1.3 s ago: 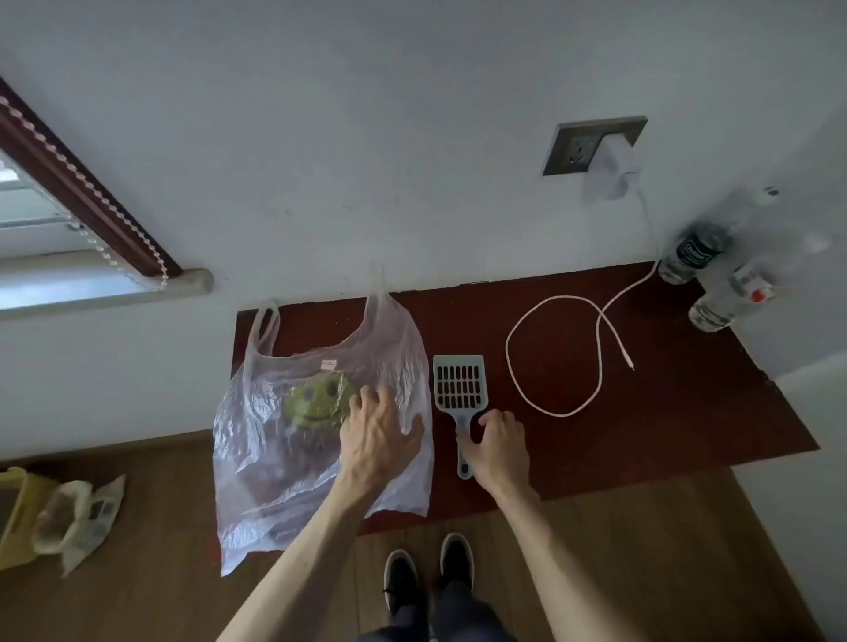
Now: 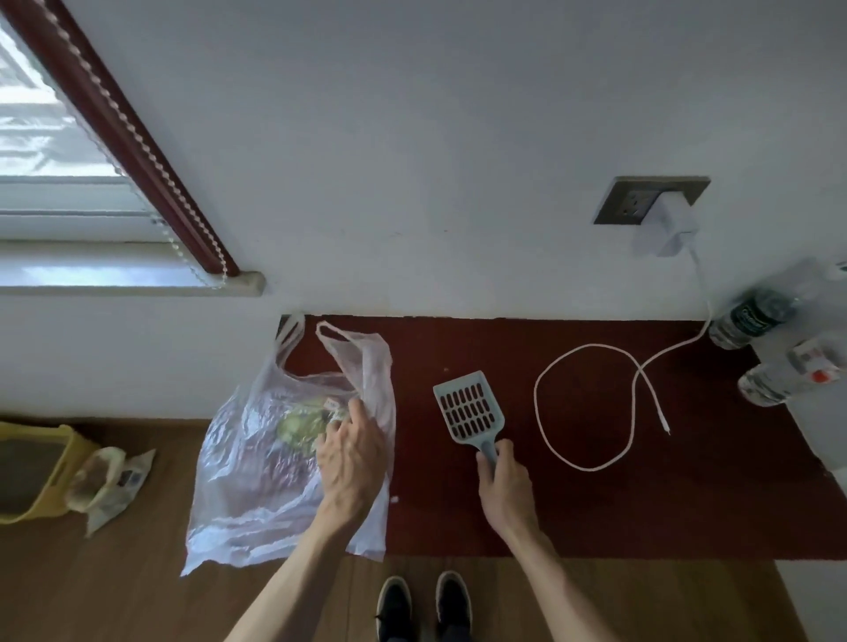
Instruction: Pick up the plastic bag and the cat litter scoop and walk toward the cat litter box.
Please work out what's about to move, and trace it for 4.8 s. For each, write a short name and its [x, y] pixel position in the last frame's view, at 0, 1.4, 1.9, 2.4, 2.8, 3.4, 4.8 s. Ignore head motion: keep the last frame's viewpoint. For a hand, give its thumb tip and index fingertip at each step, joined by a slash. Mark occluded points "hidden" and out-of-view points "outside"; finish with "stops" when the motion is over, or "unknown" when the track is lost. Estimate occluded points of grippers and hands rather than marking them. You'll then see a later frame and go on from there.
translucent plastic bag with smiley face: [291, 450] outside outside outside outside outside outside
light blue litter scoop: [474, 420] [231, 534] outside outside outside outside outside
left hand: [370, 426]/[365, 427] outside outside outside outside outside outside
right hand: [481, 453]/[485, 459] [267, 558]/[275, 542] outside outside outside outside outside

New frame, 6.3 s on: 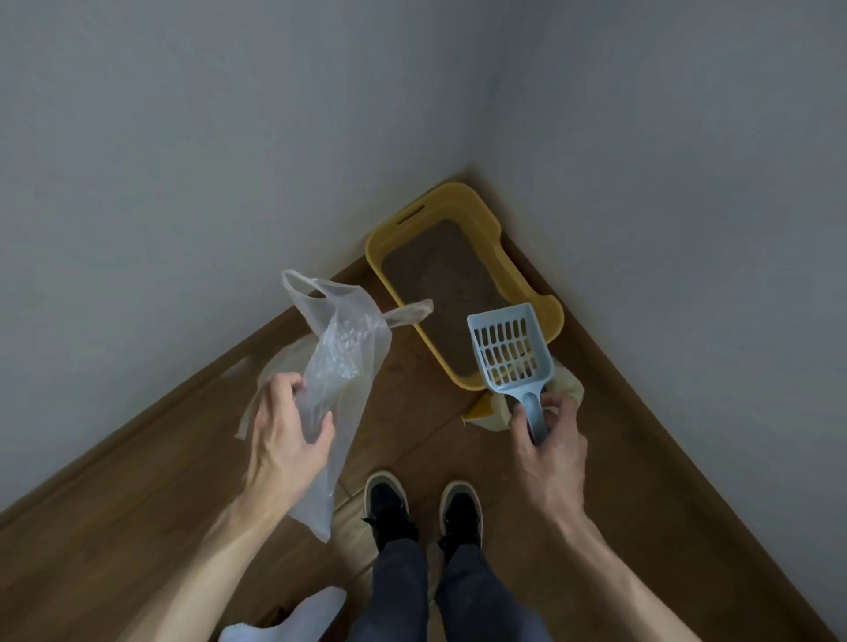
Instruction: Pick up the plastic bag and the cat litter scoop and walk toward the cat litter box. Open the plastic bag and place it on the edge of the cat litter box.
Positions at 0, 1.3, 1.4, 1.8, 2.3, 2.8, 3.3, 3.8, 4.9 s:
translucent plastic bag with smiley face: [333, 377] [376, 309] [376, 307] [373, 309] [375, 310] [373, 314] [374, 321] [384, 335] [362, 346]
light blue litter scoop: [515, 364] [451, 265] [454, 268] [465, 285] [465, 289] [459, 294] stops
left hand: [328, 421]/[304, 386] [400, 353]/[396, 341] [398, 352]/[394, 340] [408, 360]/[402, 339] [403, 355]/[400, 336] [398, 350]/[399, 345] [411, 368]/[400, 341] [390, 328]/[398, 312] [349, 349]/[344, 345]
right hand: [518, 407]/[533, 401] [454, 288]/[453, 296] [457, 291]/[456, 297] [467, 304]/[472, 300] [463, 307]/[472, 305] [429, 272]/[418, 277] [415, 306]/[407, 307] [418, 329]/[411, 334] [375, 362]/[356, 331]

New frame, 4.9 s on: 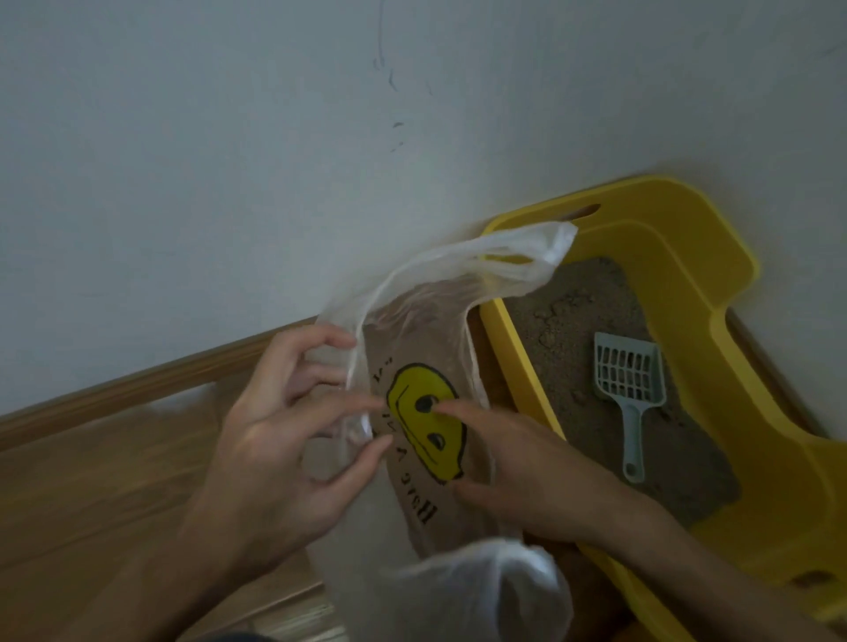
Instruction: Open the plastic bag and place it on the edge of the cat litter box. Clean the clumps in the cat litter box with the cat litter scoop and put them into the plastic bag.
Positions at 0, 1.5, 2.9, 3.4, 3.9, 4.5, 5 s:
translucent plastic bag with smiley face: [426, 437] [383, 438] [445, 437] [462, 438] [464, 437] [459, 433] [461, 431]
light blue litter scoop: [630, 387] [630, 387] [630, 387] [630, 387] [671, 385] [759, 493] [695, 453]
left hand: [394, 434]/[383, 420] [356, 538]/[339, 407] [465, 442]/[428, 408] [488, 463]/[458, 412] [485, 473]/[461, 412] [487, 474]/[463, 407] [485, 472]/[462, 405]
right hand: [441, 485]/[417, 394] [417, 488]/[419, 331] [650, 454]/[607, 467] [627, 414]/[662, 434] [699, 424]/[702, 416] [796, 510]/[796, 483] [719, 465]/[736, 492]

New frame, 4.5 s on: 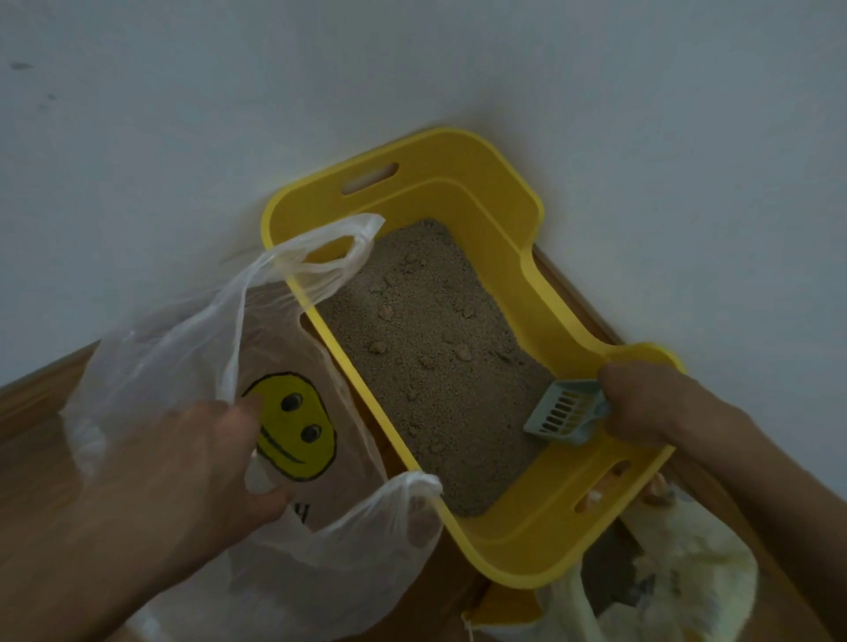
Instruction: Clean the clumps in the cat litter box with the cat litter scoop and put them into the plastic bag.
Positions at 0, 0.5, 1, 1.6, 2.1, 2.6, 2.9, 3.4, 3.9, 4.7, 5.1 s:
translucent plastic bag with smiley face: [271, 443] [270, 442] [270, 440] [268, 439] [268, 433] [263, 434] [256, 443] [241, 462] [250, 458] [240, 476] [235, 467]
light blue litter scoop: [572, 409] [522, 388] [472, 345] [441, 312] [438, 311] [450, 308] [408, 349] [306, 399] [285, 389] [305, 398] [401, 407]
cat litter clumps: [457, 347] [457, 347] [457, 347] [420, 305] [407, 303] [350, 293] hidden hidden [29, 451] hidden hidden
left hand: [309, 479]/[276, 412] [302, 480]/[272, 410] [302, 477]/[276, 400] [294, 465]/[263, 395] [281, 476]/[253, 401] [289, 458]/[252, 383] [282, 472]/[238, 409] [259, 486]/[222, 393] [262, 482]/[234, 386] [260, 478]/[221, 416] [259, 483]/[217, 417]
right hand: [602, 413]/[601, 390] [546, 392]/[561, 412] [487, 352]/[491, 366] [463, 338]/[467, 348] [461, 340]/[464, 352] [483, 346]/[479, 348] [460, 384]/[455, 380] [335, 397]/[357, 377] [390, 448]/[373, 418] [376, 435]/[384, 415] [480, 411]/[461, 415]

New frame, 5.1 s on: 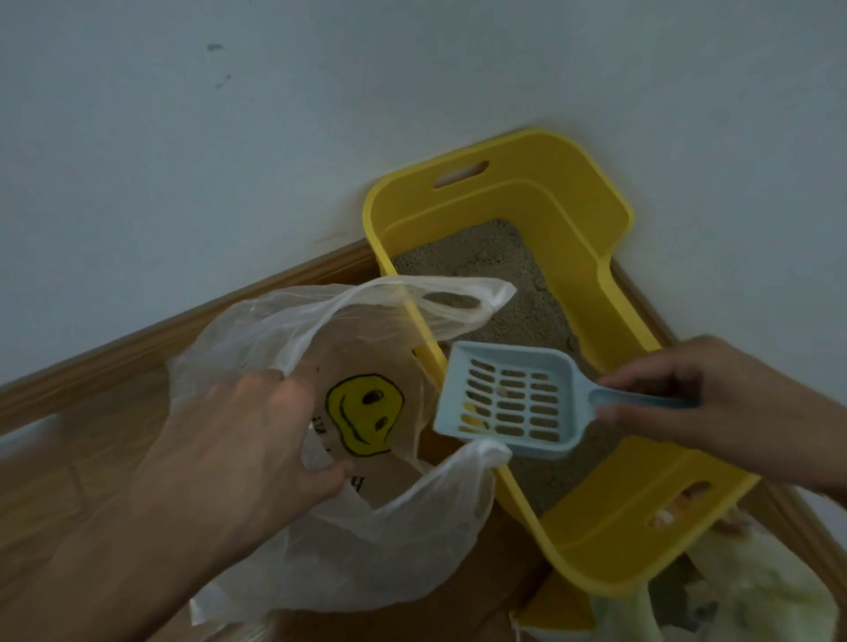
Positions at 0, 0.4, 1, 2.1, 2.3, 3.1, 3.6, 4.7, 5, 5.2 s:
translucent plastic bag with smiley face: [344, 437] [351, 439] [356, 432] [360, 437] [364, 438] [361, 436] [361, 434] [354, 438] [348, 442] [348, 449]
light blue litter scoop: [532, 398] [635, 424] [549, 422] [456, 333] [457, 333] [514, 327] [536, 333] [540, 405] [462, 410] [424, 416]
cat litter clumps: hidden hidden hidden hidden hidden [502, 323] [525, 329] [521, 397] [448, 401] [413, 411]
left hand: [367, 455]/[327, 388] [376, 455]/[349, 376] [368, 453]/[339, 374] [362, 460]/[330, 357] [362, 460]/[330, 356] [355, 459]/[318, 357] [360, 444]/[319, 344] [355, 477]/[322, 348] [355, 486]/[319, 340] [352, 499]/[320, 331]
right hand: [601, 411]/[576, 414] [672, 435]/[675, 450] [572, 430]/[583, 437] [466, 349]/[471, 353] [466, 349]/[468, 357] [529, 361]/[528, 367] [558, 368]/[552, 376] [592, 461]/[579, 450] [517, 454]/[502, 440] [461, 443]/[458, 421]

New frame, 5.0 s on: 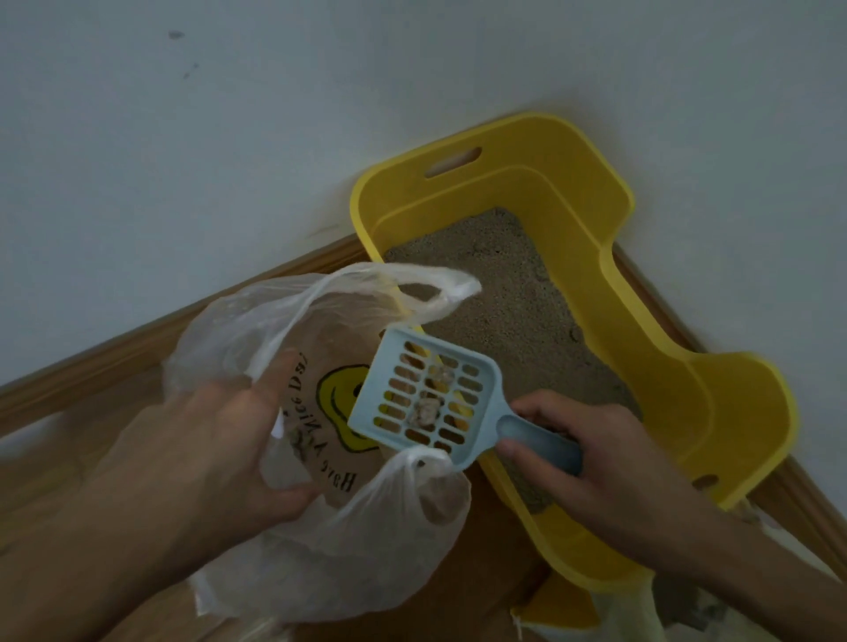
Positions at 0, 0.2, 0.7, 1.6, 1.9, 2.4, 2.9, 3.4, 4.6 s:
translucent plastic bag with smiley face: [331, 437] [329, 445] [322, 449] [345, 436] [346, 436] [343, 436] [348, 436] stops
light blue litter scoop: [446, 404] [408, 410] [380, 371] [604, 438] [649, 396] [613, 384] [600, 367] [570, 333] [520, 270]
cat litter clumps: [431, 394] [398, 405] hidden hidden hidden hidden hidden hidden hidden
left hand: [338, 482]/[302, 334] [334, 495]/[300, 325] [333, 482]/[306, 334] [357, 460]/[321, 305] [358, 469]/[320, 313] [348, 475]/[311, 324] [358, 464]/[320, 303] [354, 480]/[325, 321] [355, 464]/[312, 307]
right hand: [501, 448]/[488, 434] [445, 437]/[444, 415] [463, 438]/[460, 395] [702, 508]/[668, 447] [685, 407]/[683, 415] [640, 383]/[664, 414] [627, 375]/[642, 395] [595, 344]/[606, 356] [539, 300]/[540, 308]

